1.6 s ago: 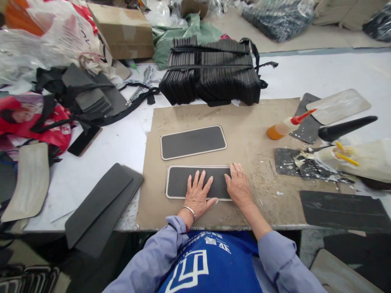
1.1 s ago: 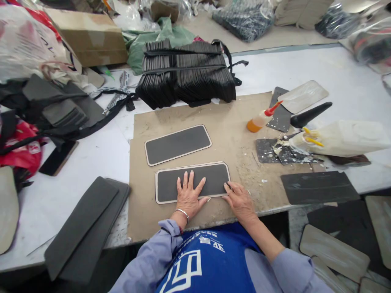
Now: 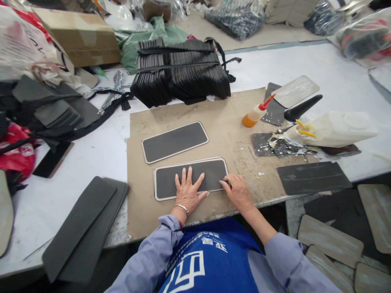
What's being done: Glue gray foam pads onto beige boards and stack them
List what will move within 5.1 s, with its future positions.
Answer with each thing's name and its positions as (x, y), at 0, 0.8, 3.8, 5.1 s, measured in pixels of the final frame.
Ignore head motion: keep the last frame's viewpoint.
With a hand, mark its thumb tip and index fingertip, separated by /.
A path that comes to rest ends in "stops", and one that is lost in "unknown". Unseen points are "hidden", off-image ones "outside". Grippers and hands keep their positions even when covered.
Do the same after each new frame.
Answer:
left hand: (206, 192)/(203, 175) (211, 195)/(215, 178) unknown
right hand: (222, 182)/(224, 181) (218, 180)/(224, 180) (354, 235)/(345, 236) unknown

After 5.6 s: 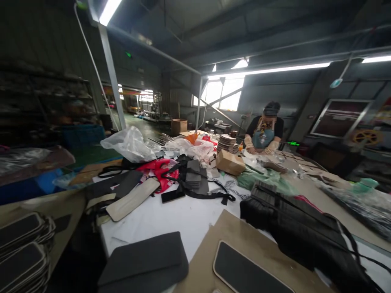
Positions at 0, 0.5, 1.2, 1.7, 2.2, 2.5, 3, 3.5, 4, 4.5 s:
gray foam pad: (142, 260) (142, 260) (142, 260) (146, 258) (146, 261) (144, 262) (143, 256) outside outside outside

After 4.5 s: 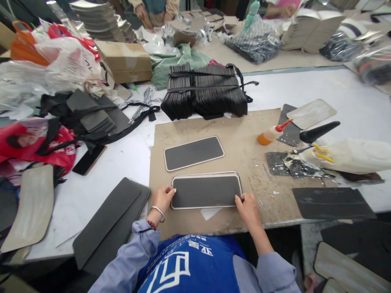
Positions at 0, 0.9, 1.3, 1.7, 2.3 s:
left hand: (174, 190)/(173, 194) (174, 190)/(174, 192) (174, 190)/(174, 193) (174, 189)/(173, 193) (203, 196)/(203, 182)

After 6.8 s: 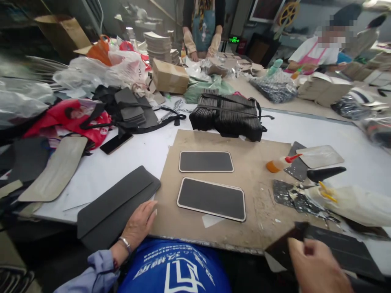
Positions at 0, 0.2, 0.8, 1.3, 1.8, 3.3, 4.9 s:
beige glued board: hidden (237, 223) (208, 198) stops
gray foam pad: (115, 201) (115, 201) (112, 203) (127, 204) (166, 221) (208, 199) (207, 199)
left hand: (153, 211)/(156, 203) (142, 207)/(145, 199) (109, 202)/(112, 194) (117, 221)/(117, 196) (136, 214)/(135, 215) (181, 179)/(180, 182) (181, 182)/(179, 189)

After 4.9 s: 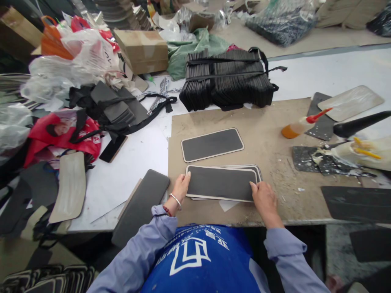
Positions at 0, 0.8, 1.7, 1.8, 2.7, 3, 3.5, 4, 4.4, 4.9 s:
left hand: (190, 174)/(189, 181) (191, 178)/(189, 184) (191, 178)/(191, 181) (191, 177)/(191, 181) (196, 177)/(198, 183) (196, 181)/(196, 185) (196, 185)/(192, 179) (266, 205)/(262, 186) (257, 195)/(257, 181) (258, 193)/(257, 179)
right hand: (252, 184)/(256, 189) (252, 184)/(256, 188) (267, 188)/(266, 193) (260, 190)/(260, 195) (265, 185)/(265, 191) (264, 186)/(264, 193) stops

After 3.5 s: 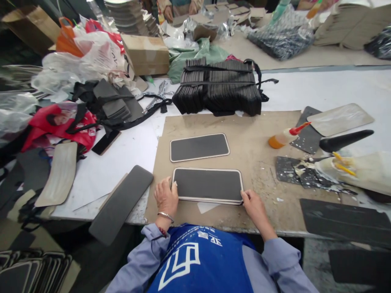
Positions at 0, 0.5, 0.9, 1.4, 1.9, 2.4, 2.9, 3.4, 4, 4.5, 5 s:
beige glued board: (207, 185) (208, 184) (205, 185) (205, 184) (205, 185) (204, 185) (204, 185) (202, 185) (200, 187) (197, 188) (191, 184)
gray foam pad: (207, 185) (208, 184) (205, 185) (205, 184) (205, 185) (204, 185) (204, 185) (202, 185) (200, 187) (197, 188) (191, 184)
left hand: (175, 183)/(174, 178) (240, 210)/(240, 192) (234, 200)/(236, 186) (235, 198)/(236, 185) (233, 195)/(231, 181) (195, 181)/(193, 168) (175, 180)/(173, 172) (167, 179)/(168, 173) (166, 179)/(169, 181) (166, 180)/(169, 181) (167, 179)/(168, 184)
right hand: (242, 192)/(243, 198) (242, 193)/(243, 199) (242, 191)/(242, 199) (242, 192)/(241, 199) (241, 193)/(242, 199) (243, 193)/(242, 199) (239, 188)/(241, 188) (236, 189)/(239, 189) (236, 183)/(234, 186) (234, 184)/(233, 189) (235, 181)/(233, 186)

